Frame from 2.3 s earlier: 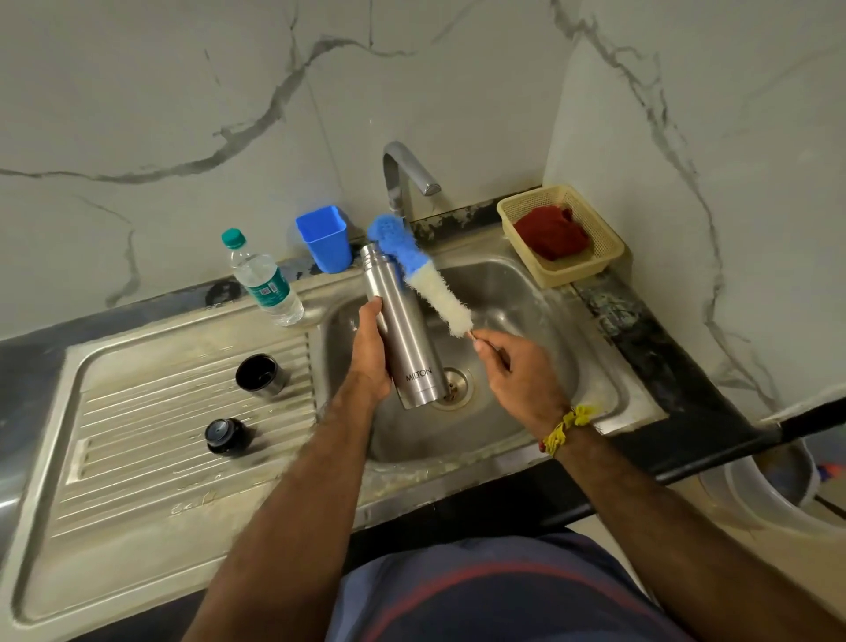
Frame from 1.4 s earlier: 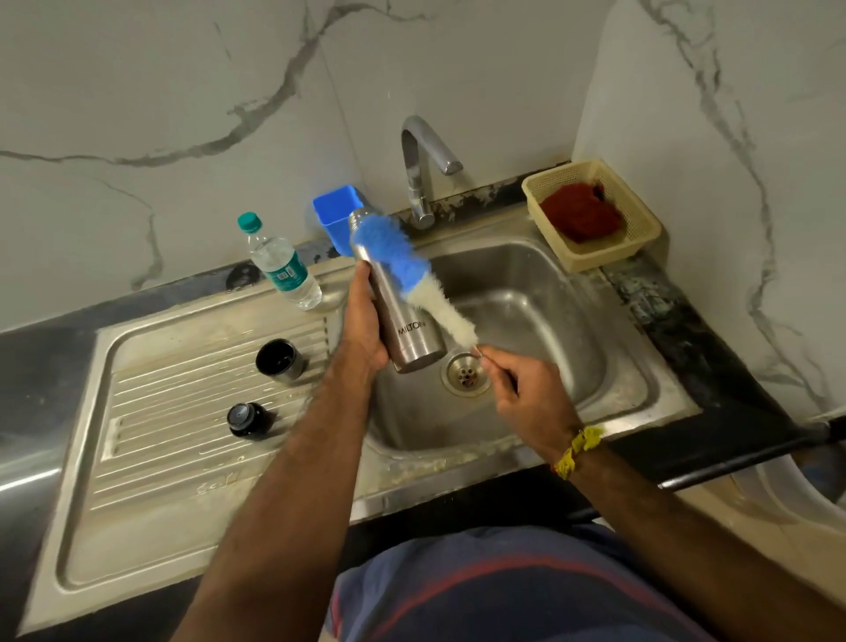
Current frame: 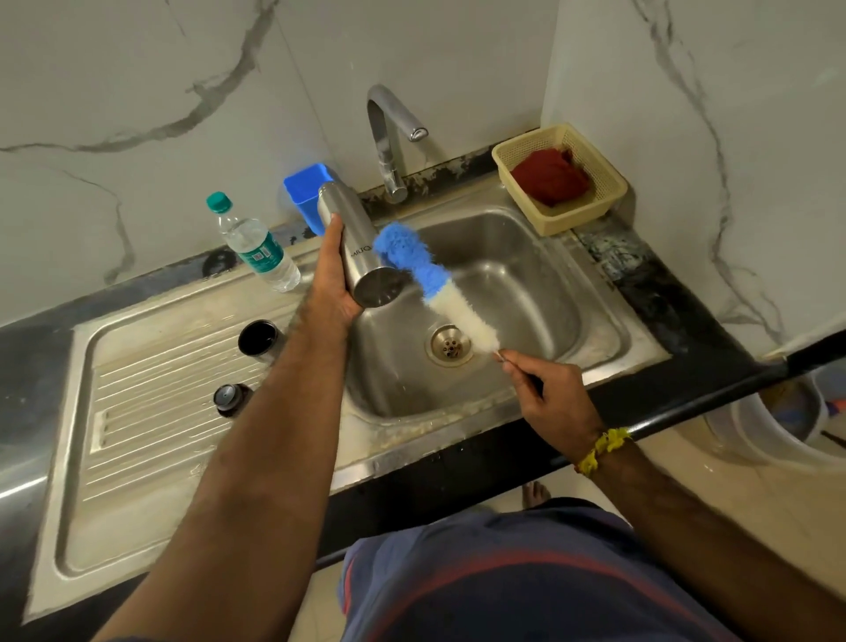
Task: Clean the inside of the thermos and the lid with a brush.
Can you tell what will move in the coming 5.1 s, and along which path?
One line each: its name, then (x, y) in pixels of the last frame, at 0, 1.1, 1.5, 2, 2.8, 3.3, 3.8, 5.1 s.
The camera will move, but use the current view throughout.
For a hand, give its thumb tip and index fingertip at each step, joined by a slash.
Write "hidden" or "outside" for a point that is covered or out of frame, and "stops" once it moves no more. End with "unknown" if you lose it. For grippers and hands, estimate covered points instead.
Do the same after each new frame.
stainless steel thermos: (358, 245) (389, 297) (380, 291) (373, 282) (363, 254) (373, 289) (375, 320) (357, 257)
blue and white bottle brush: (443, 293) (399, 263) (419, 248) (411, 286) (429, 299) (419, 292) (401, 263) (431, 302)
left hand: (349, 216)/(371, 237) (384, 266)/(395, 278) (377, 282)/(384, 288) (352, 262)/(375, 274) (353, 231)/(376, 245) (363, 272)/(378, 279) (375, 320)/(373, 311) (345, 242)/(370, 252)
right hand: (507, 367)/(500, 347) (468, 328)/(459, 315) (475, 311)/(467, 302) (478, 356)/(469, 337) (507, 371)/(495, 353) (491, 363)/(480, 346) (469, 328)/(459, 318) (503, 371)/(494, 352)

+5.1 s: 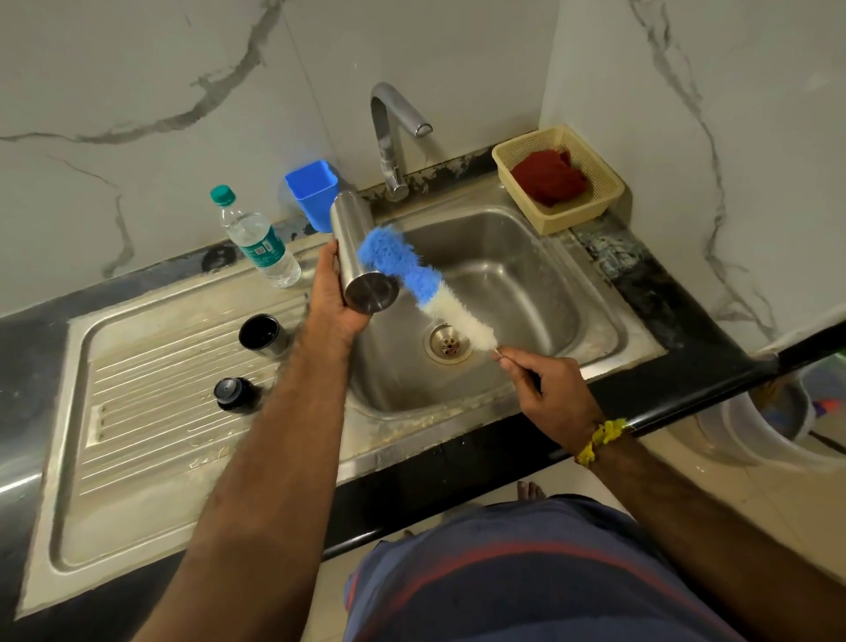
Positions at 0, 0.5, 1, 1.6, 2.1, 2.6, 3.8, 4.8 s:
stainless steel thermos: (361, 252) (366, 269) (378, 298) (377, 299) (362, 285) (353, 254) (368, 294) (341, 257)
blue and white bottle brush: (435, 295) (430, 277) (403, 252) (415, 272) (403, 305) (424, 293) (390, 276) (418, 302)
left hand: (350, 236)/(373, 247) (358, 263)/(373, 270) (384, 304)/(382, 301) (379, 298)/(384, 303) (351, 269)/(372, 277) (351, 236)/(369, 249) (360, 298)/(375, 302) (340, 247)/(356, 256)
right hand: (506, 364)/(496, 345) (491, 342)/(482, 327) (471, 307)/(463, 302) (475, 338)/(466, 326) (478, 368)/(468, 350) (492, 362)/(483, 343) (456, 332)/(448, 323) (490, 368)/(481, 350)

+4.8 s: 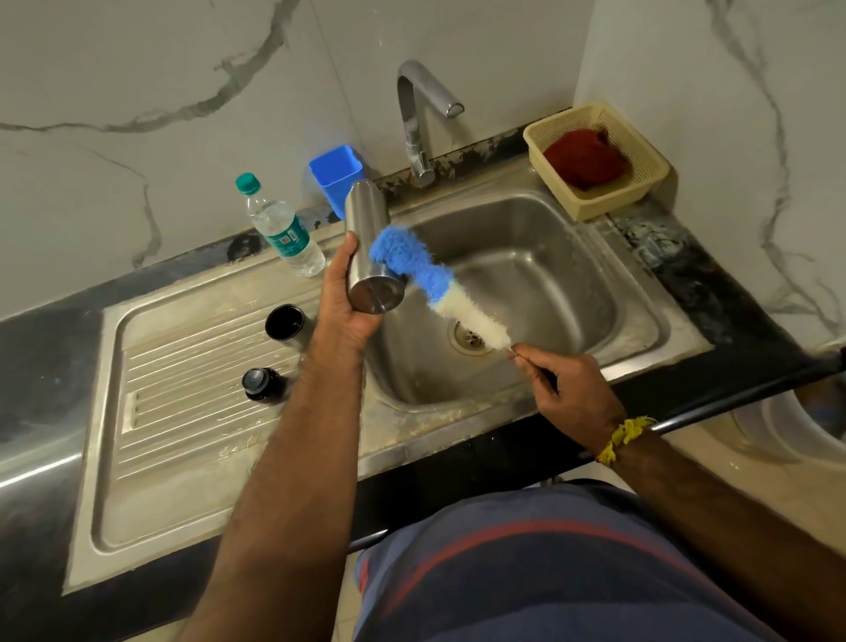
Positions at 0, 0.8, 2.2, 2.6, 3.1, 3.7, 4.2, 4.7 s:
stainless steel thermos: (368, 246) (403, 281) (402, 242) (411, 266) (395, 280) (416, 254) (405, 268) (410, 277)
blue and white bottle brush: (447, 294) (426, 248) (469, 277) (453, 272) (433, 270) (476, 277) (460, 279) (457, 291)
left hand: (367, 236)/(383, 245) (406, 288)/(407, 292) (394, 235)/(418, 242) (407, 266)/(420, 267) (384, 271)/(405, 275) (402, 234)/(431, 236) (391, 249)/(415, 243) (389, 257)/(413, 252)
right hand: (522, 363)/(513, 344) (496, 304)/(489, 294) (536, 350)/(524, 331) (524, 344)/(514, 326) (506, 337)/(495, 325) (539, 349)/(530, 332) (528, 337)/(520, 322) (529, 343)/(520, 327)

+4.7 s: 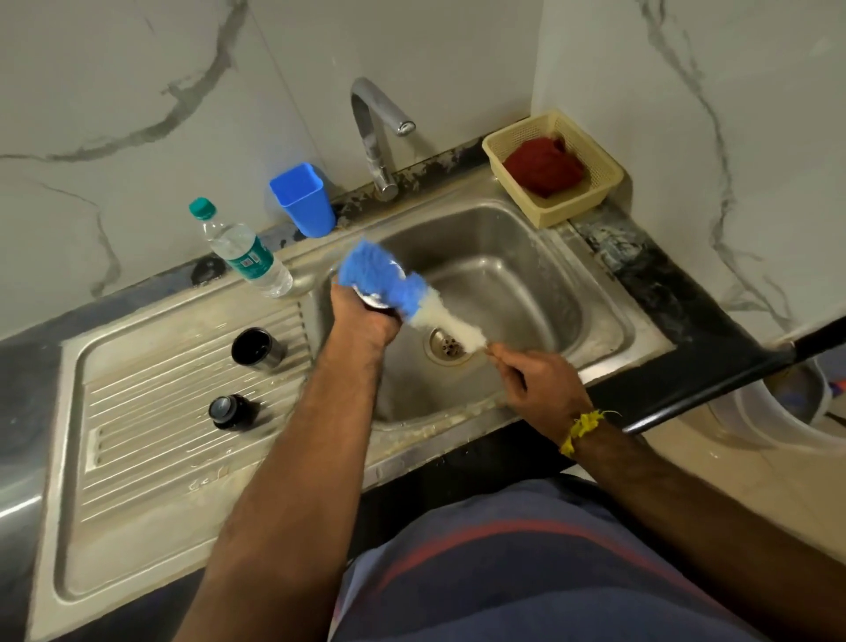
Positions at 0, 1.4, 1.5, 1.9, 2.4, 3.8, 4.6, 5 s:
stainless steel thermos: (375, 294) (354, 321) (363, 320) (349, 326) (323, 344) (324, 328) (293, 374) (278, 356)
blue and white bottle brush: (422, 306) (406, 288) (409, 290) (422, 281) (399, 291) (379, 263) (346, 304) (334, 291)
left hand: (353, 275)/(376, 269) (397, 356)/(347, 327) (393, 364)/(354, 322) (378, 376)/(350, 328) (307, 387)/(298, 320) (363, 369)/(306, 334) (331, 422)/(267, 384) (320, 406)/(256, 365)
right hand: (495, 355)/(487, 338) (472, 350)/(457, 353) (473, 346)/(460, 357) (486, 339)/(475, 359) (483, 330)/(474, 325) (456, 335)/(441, 334) (433, 350)/(421, 340) (426, 341)/(414, 334)

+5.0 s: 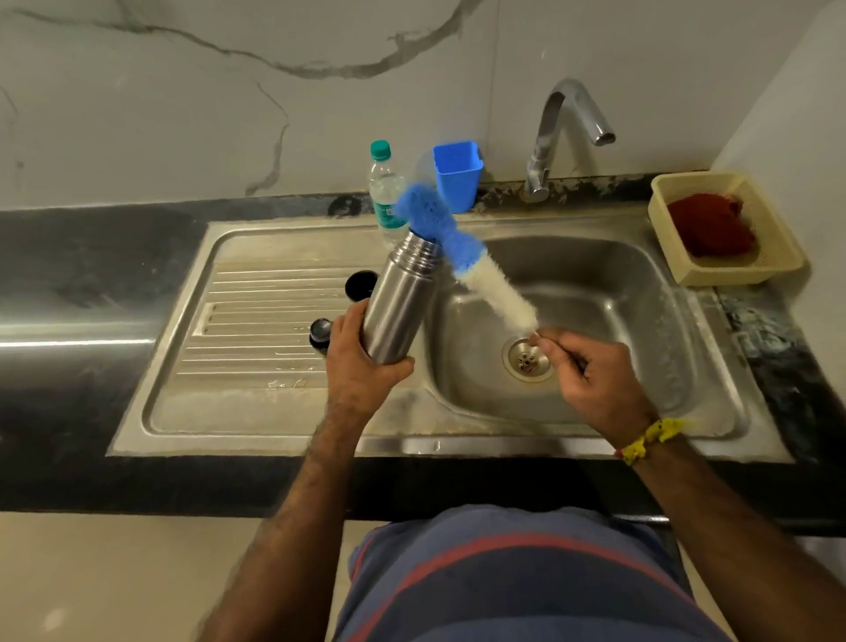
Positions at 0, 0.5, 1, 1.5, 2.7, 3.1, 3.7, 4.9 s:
stainless steel thermos: (397, 304) (401, 312) (378, 336) (262, 357) (253, 373) stops
blue and white bottle brush: (475, 266) (485, 282) (516, 267) (452, 282) (434, 297) (467, 309) (478, 323) (492, 292)
black thermos stopper lid: (321, 334) (321, 334) (321, 334) (321, 334) (321, 334) (326, 331) (412, 295) (456, 279)
left hand: (413, 364)/(374, 305) (419, 369)/(378, 312) (415, 382)/(368, 339) (318, 381)/(264, 367) (373, 351)/(310, 331) (343, 331)/(313, 328) (440, 304)/(418, 284) (445, 265)/(459, 268)
right hand: (542, 345)/(532, 335) (551, 358)/(541, 349) (557, 357)/(544, 350) (504, 356)/(491, 358) (488, 368)/(476, 371) (525, 380)/(513, 380) (544, 386)/(537, 375) (546, 362)/(538, 356)

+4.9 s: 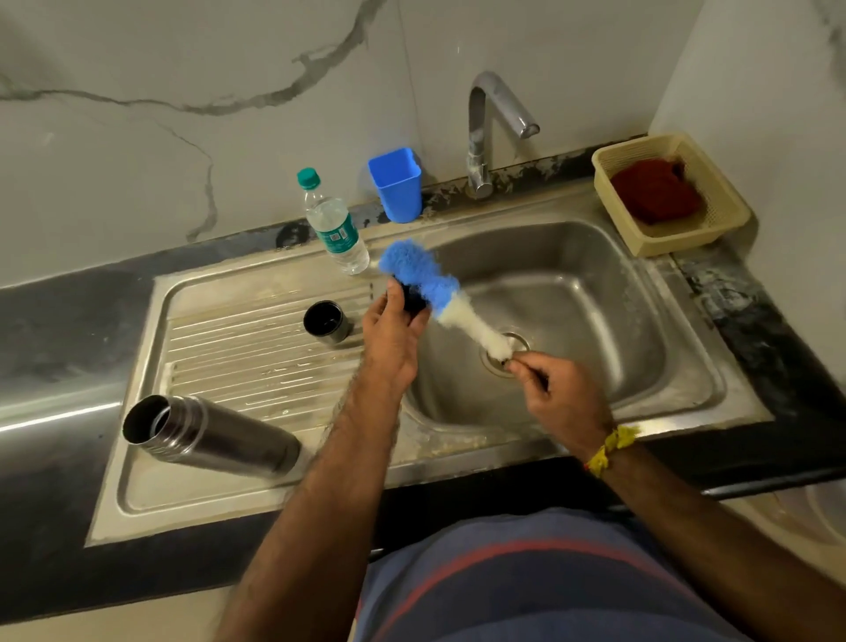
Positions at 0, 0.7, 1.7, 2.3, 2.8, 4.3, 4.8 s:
blue and white bottle brush: (449, 304) (463, 300) (476, 290) (477, 297) (460, 300) (484, 296) (458, 331)
black thermos stopper lid: (411, 298) (407, 278) (404, 228) (418, 295) (369, 264) (405, 296) (387, 322)
left hand: (397, 285)/(413, 285) (385, 275)/(414, 279) (388, 238)/(410, 244) (413, 289)/(408, 270) (360, 266)/(371, 273) (421, 298)/(397, 275) (411, 319)/(383, 310)
right hand: (515, 366)/(507, 361) (522, 359)/(513, 357) (524, 369)/(509, 374) (544, 352)/(538, 370) (536, 353)/(531, 350) (543, 360)/(535, 365) (529, 379)/(525, 379)

